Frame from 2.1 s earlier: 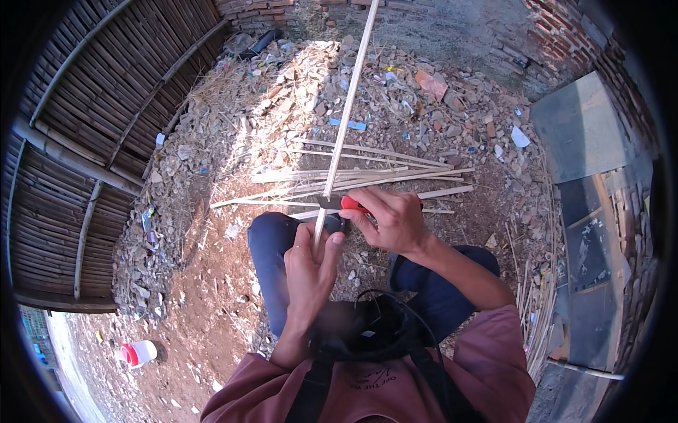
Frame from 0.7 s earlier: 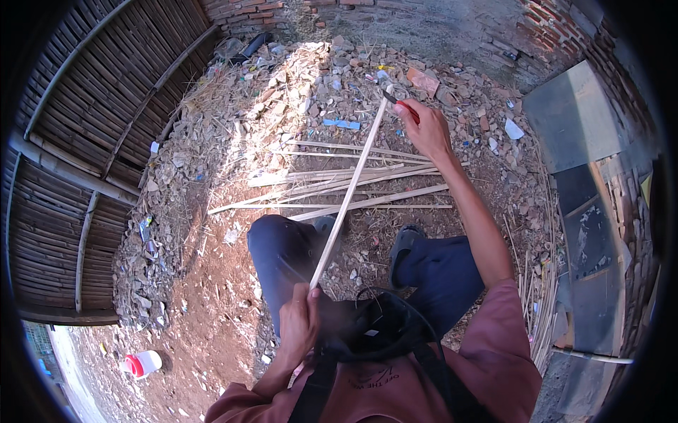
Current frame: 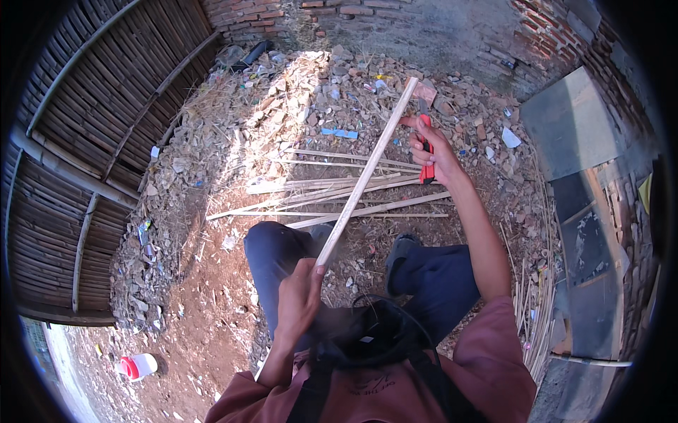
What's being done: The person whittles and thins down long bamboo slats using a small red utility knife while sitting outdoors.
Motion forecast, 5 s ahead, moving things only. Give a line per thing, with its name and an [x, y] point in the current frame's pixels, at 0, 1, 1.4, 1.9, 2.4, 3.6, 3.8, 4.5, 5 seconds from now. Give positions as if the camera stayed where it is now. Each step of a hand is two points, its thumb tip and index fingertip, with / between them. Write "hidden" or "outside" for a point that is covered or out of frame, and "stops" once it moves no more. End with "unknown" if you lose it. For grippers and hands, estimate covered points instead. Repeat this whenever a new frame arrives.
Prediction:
long bamboo slat: [358, 190] [380, 181] [357, 154] [344, 149] [336, 150] [331, 150] [332, 150] [330, 151] [341, 167]
red utility knife: [426, 140] [432, 144] [379, 181] [346, 227] [344, 224] [343, 220] [343, 219] [342, 220] [369, 174]
left hand: [319, 267]/[319, 269] [336, 263]/[340, 263] [335, 249]/[334, 244] [342, 250]/[332, 239] [334, 243]/[327, 233] [335, 238]/[327, 235] [335, 239]/[324, 233] [331, 245]/[317, 239] [323, 266]/[317, 264]
right hand: [419, 120]/[401, 123] [417, 127]/[401, 123] [373, 184]/[371, 182] [335, 244]/[343, 223] [337, 238]/[338, 218] [338, 231]/[342, 217] [338, 228]/[343, 217] [335, 230]/[341, 216] [361, 180]/[365, 174]

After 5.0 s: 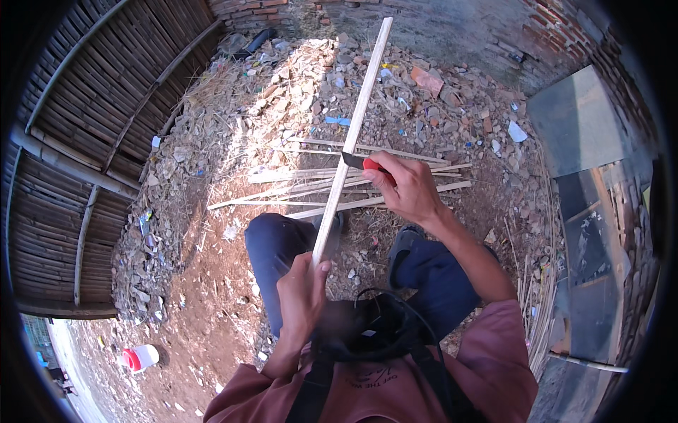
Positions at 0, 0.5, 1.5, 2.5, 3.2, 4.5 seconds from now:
long bamboo slat: [345, 159] [350, 186] [342, 183] [380, 171] [334, 139] [350, 153]
red utility knife: [374, 166] [402, 121] [430, 130] [421, 142] [341, 219] [387, 173]
left hand: [325, 260]/[319, 258] [319, 283]/[314, 283] [300, 266]/[322, 282] [332, 262]/[344, 279] [330, 245]/[336, 247] [323, 248]/[345, 271]
right hand: [366, 173]/[370, 167] [394, 124]/[395, 123] [419, 118]/[407, 111] [393, 145]/[388, 121] [336, 231]/[342, 212] [364, 181]/[361, 170]

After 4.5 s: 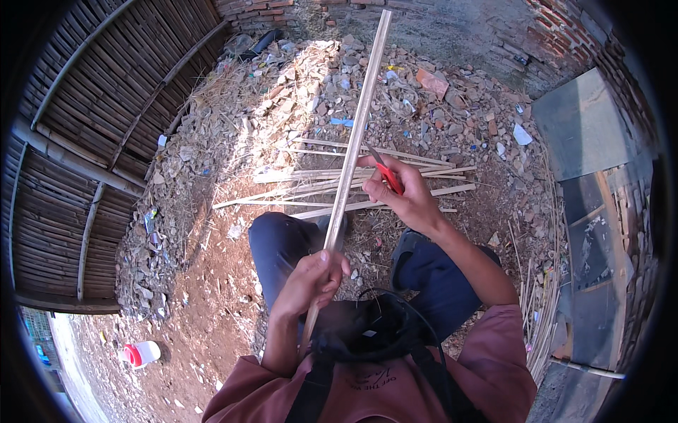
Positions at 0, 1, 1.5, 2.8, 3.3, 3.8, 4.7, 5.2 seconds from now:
long bamboo slat: [352, 154] [368, 153] [343, 150] [336, 147] [336, 147] [352, 152] [342, 150] [341, 151]
red utility knife: [388, 174] [376, 193] [344, 236] [344, 222] [343, 219] [387, 151] [346, 232] [343, 234]
left hand: [324, 247]/[346, 271] [345, 261]/[341, 255] [345, 256]/[335, 239] [334, 239]/[329, 241] [334, 241]/[325, 249] [339, 255]/[328, 270] [343, 244]/[332, 238] [342, 242]/[332, 235]
right hand: [365, 182]/[362, 171] [363, 203]/[370, 194] [337, 252]/[341, 228] [335, 235]/[340, 216] [333, 233]/[341, 214] [372, 161]/[377, 154] [340, 246]/[341, 227] [337, 247]/[338, 227]

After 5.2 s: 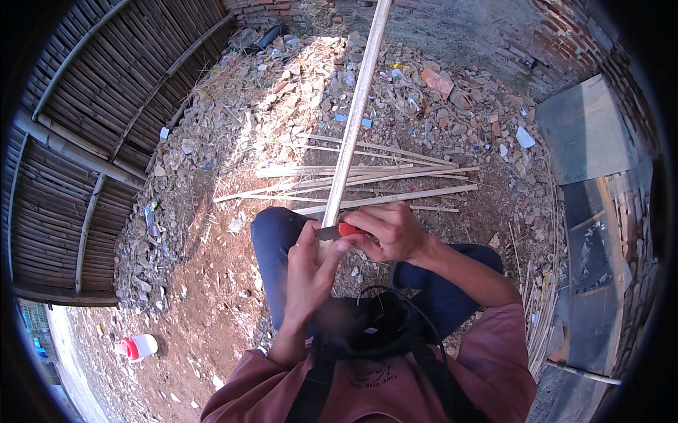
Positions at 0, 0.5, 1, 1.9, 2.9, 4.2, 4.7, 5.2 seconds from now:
long bamboo slat: [349, 146] [344, 143] [342, 142] [352, 145] [329, 143] [332, 145] [355, 151] [337, 159]
red utility knife: [349, 229] [346, 224] [347, 219] [385, 155] [346, 224] [349, 207] [396, 137] [394, 152]
left hand: [347, 238]/[337, 231] [341, 231]/[338, 226] [339, 227]/[334, 229] [341, 249]/[322, 261] [338, 247]/[321, 241] [333, 233]/[319, 246] [337, 261]/[320, 270] [335, 266]/[318, 273]
right hand: [342, 243]/[344, 223] [341, 234]/[347, 221] [342, 227]/[346, 213] [374, 162]/[379, 154] [341, 234]/[346, 218] [340, 219]/[349, 208] [383, 143]/[386, 137] [386, 159]/[388, 152]

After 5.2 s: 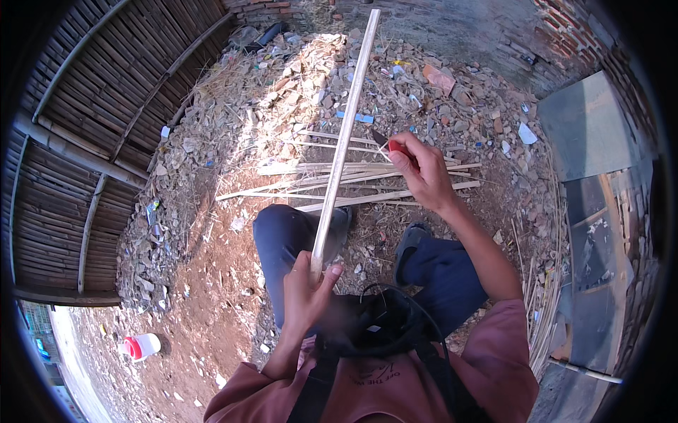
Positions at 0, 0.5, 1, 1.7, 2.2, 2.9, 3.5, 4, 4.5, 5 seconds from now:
long bamboo slat: [340, 155] [331, 142] [330, 143] [333, 141] [329, 142] [362, 163] [349, 146] [343, 147] stops
red utility knife: [397, 148] [340, 232] [340, 229] [342, 221] [349, 197] [416, 114] [347, 224] [339, 235] [336, 235] [337, 228]
left hand: [338, 264]/[321, 270] [339, 244]/[323, 244] [335, 240]/[321, 245] [332, 231]/[318, 247] [326, 232]/[313, 253] [335, 268]/[315, 285] [328, 244]/[336, 258] [338, 248]/[342, 242] [333, 245]/[331, 241] [330, 237]/[329, 242]
right hand: [390, 155]/[391, 148] [336, 242]/[340, 228] [337, 240]/[341, 228] [334, 232]/[344, 221] [342, 208]/[351, 195] [408, 116]/[410, 118] [341, 236]/[347, 219] [337, 246]/[336, 234] [334, 245]/[334, 232] [330, 241]/[336, 227]

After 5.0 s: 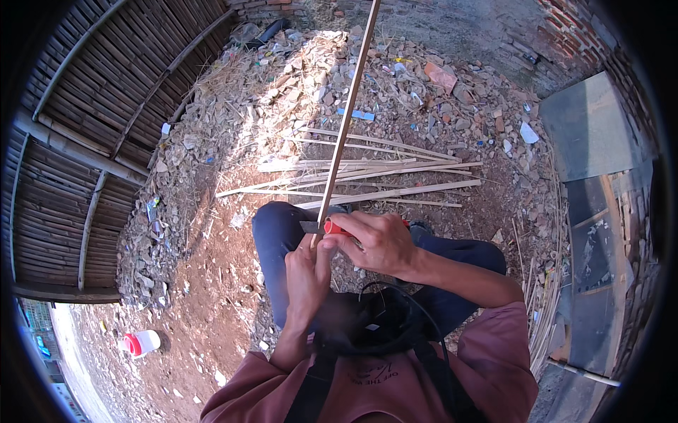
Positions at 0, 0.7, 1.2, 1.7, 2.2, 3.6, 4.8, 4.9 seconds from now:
long bamboo slat: [340, 142] [340, 142] [342, 139] [352, 152] [357, 143] [368, 163] [357, 142] [366, 138]
red utility knife: [335, 226] [338, 217] [338, 216] [383, 158] [386, 156] [407, 125] [462, 117] [448, 124]
left hand: [328, 236]/[327, 240] [333, 228]/[325, 234] [329, 230]/[323, 239] [333, 253]/[324, 263] [330, 252]/[323, 261] [327, 265]/[320, 273] [306, 230]/[316, 263] [311, 231]/[319, 267]
right hand: [327, 240]/[334, 226] [336, 228]/[338, 215] [337, 227]/[340, 213] [373, 162]/[377, 154] [375, 166]/[379, 150] [401, 127]/[404, 122] [455, 98]/[444, 97] [442, 115]/[429, 109]

